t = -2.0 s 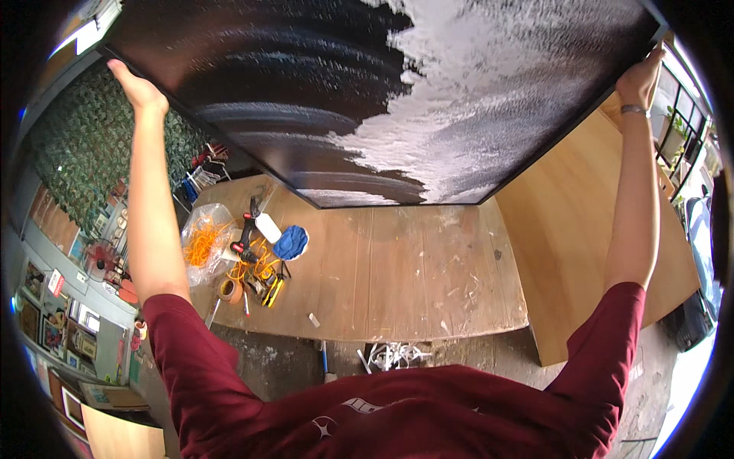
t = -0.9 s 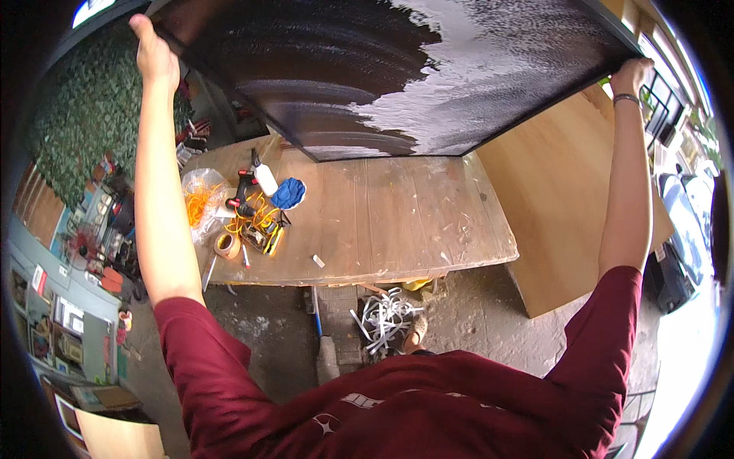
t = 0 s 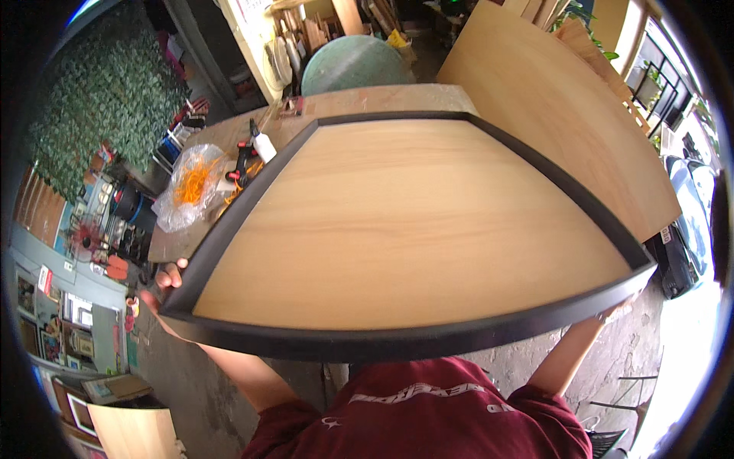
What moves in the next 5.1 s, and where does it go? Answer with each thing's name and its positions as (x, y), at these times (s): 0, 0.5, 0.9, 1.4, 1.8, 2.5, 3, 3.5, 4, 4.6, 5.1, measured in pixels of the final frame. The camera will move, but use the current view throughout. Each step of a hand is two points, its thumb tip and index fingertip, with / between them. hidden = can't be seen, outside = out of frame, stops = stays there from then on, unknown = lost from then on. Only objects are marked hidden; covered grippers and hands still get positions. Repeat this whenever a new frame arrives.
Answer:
large black-framed painting with plywood back: (401, 189) (407, 202) (409, 219) (405, 224) (404, 225) (402, 188) (395, 174) stops
left hand: (146, 291)/(168, 286) (197, 308)/(228, 284) (275, 341)/(286, 336) (308, 329)/(306, 330) (309, 312)/(303, 318) (315, 247)/(310, 257) (304, 221)/(300, 226) (299, 249)/(299, 253) (256, 231)/(259, 234) (253, 241)/(249, 245) (257, 236)/(253, 240)
right hand: (666, 246)/(659, 217) (626, 298)/(618, 280) (586, 330)/(577, 320) (537, 314)/(522, 327) (516, 284)/(520, 290) (512, 213)/(521, 225) (502, 175)/(506, 175) (435, 51)/(426, 35) (341, 51)/(336, 39) (284, 51)/(282, 45) (303, 125)/(304, 110)

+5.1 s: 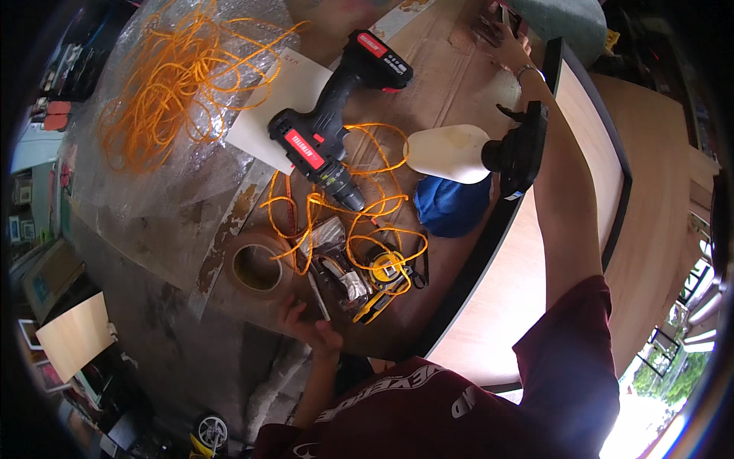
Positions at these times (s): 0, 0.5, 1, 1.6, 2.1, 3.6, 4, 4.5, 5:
dark red point driver (framing stapler): (495, 25) (604, 93) (521, 414) (529, 407) (567, 375) (535, 370) (532, 361) (525, 371) (526, 360)
left hand: (319, 318)/(301, 303) (305, 308)/(287, 294) (526, 389)/(529, 377) (537, 381)/(534, 385) (564, 363)/(565, 367) (500, 354)/(507, 343) (481, 356)/(491, 344) (489, 352)/(498, 344) (470, 351)/(482, 341)
right hand: (474, 47)/(493, 23) (637, 112)/(617, 87) (546, 397)/(527, 398) (532, 413)/(529, 402) (576, 377)/(561, 365) (539, 375)/(537, 357) (536, 366)/(536, 348) (528, 377)/(536, 359) (531, 368)/(528, 348)

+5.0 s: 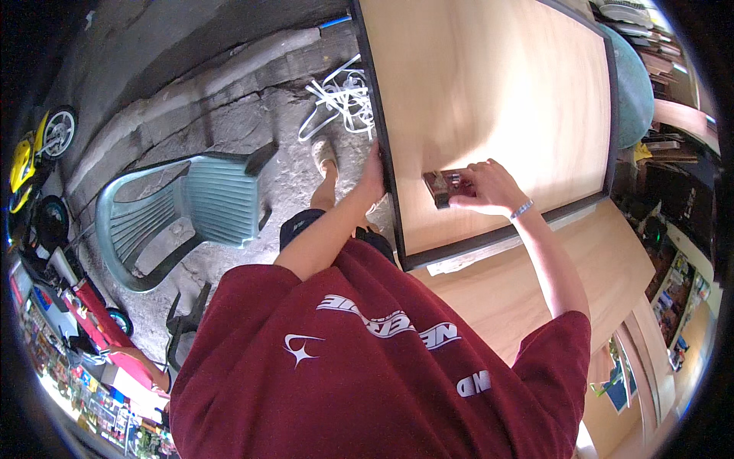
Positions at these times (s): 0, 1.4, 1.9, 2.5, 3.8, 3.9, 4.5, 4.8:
dark red point driver (framing stapler): (450, 187) (412, 107) (415, 109) (399, 54) outside outside (428, 43) (423, 75)
left hand: (380, 139)/(403, 142) (367, 83)/(392, 85) (370, 95)/(386, 96) (359, 42)/(382, 49) (345, 5)/(373, 11) (346, 5)/(372, 10) (345, 3)/(367, 13) (331, 3)/(341, 15)
right hand: (451, 204)/(459, 179) (410, 115)/(435, 108) (416, 120)/(435, 110) (392, 57)/(421, 62) outside outside (433, 34)/(434, 61) (435, 63)/(420, 93)

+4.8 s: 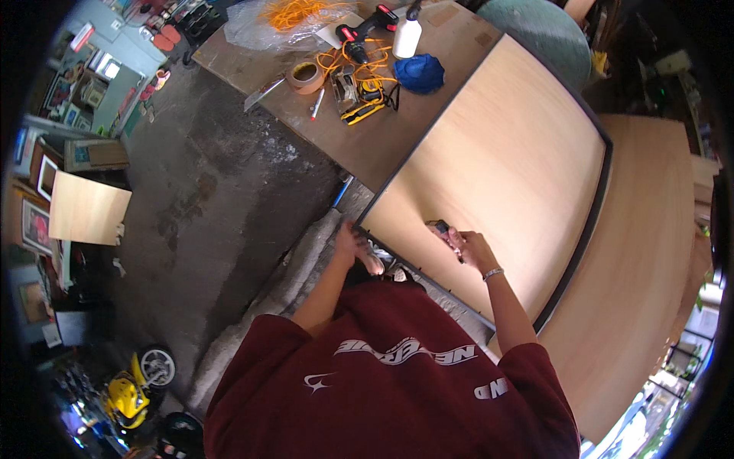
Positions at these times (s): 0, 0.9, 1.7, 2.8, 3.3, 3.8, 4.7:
dark red point driver (framing stapler): (447, 236) (391, 233) (393, 233) (414, 194) (442, 157) (440, 157) (460, 132)
left hand: (346, 219)/(359, 221) (392, 206)/(396, 204) (393, 205)/(401, 206) (409, 180)/(421, 183) (441, 140)/(455, 145) (439, 140)/(454, 145) (457, 123)/(465, 127)
right hand: (449, 229)/(453, 245) (381, 234)/(399, 249) (385, 237)/(407, 248) (406, 193)/(423, 213) (436, 154)/(451, 177) (434, 153)/(450, 174) (455, 127)/(467, 146)

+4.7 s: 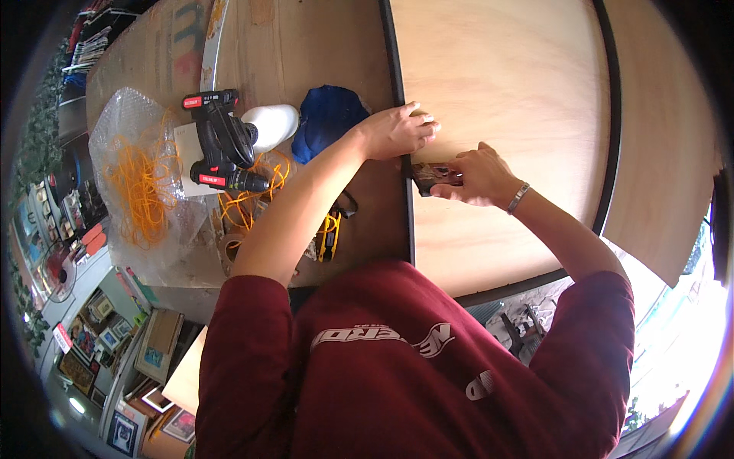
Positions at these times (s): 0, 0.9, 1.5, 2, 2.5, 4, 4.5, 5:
dark red point driver (framing stapler): (437, 178) (434, 104) (452, 84) (425, 36) (451, 11) outside outside (532, 83)
left hand: (418, 142)/(430, 134) (392, 62)/(390, 40) (371, 41)/(382, 21) (367, 2)/outside outside outside outside outside
right hand: (432, 195)/(453, 179) (428, 110)/(464, 113) (449, 86)/(478, 89) (418, 33)/(455, 46) outside/(465, 16) outside outside (549, 62)/(538, 95)

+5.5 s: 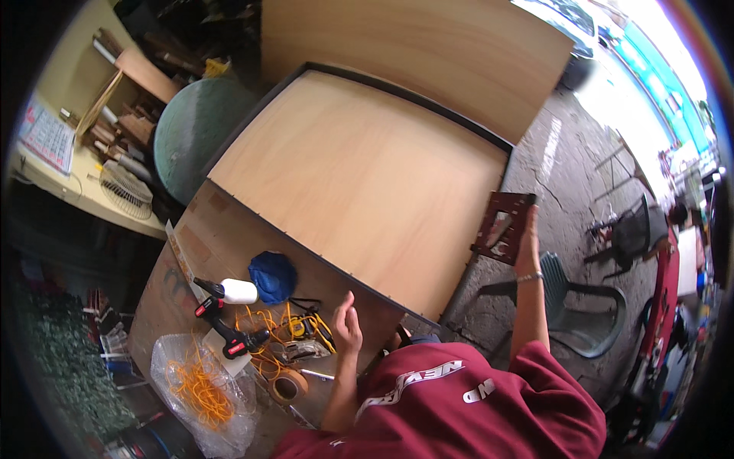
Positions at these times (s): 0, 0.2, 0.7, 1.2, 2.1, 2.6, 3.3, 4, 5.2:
dark red point driver (framing stapler): (503, 227) (541, 314) (531, 334) (570, 285) (578, 178) (575, 142) (504, 81) (418, 48) (302, 76)
left hand: (351, 308)/(352, 296) (377, 343)/(380, 335) (459, 262)/(459, 258) unknown
right hand: (535, 205)/(504, 218) (567, 297)/(540, 306) (541, 319)/(526, 336) (577, 270)/(565, 284) (583, 166)/(575, 180) (572, 130)/(573, 145) (498, 70)/(502, 85) (410, 45)/(416, 50) (292, 71)/(293, 79)

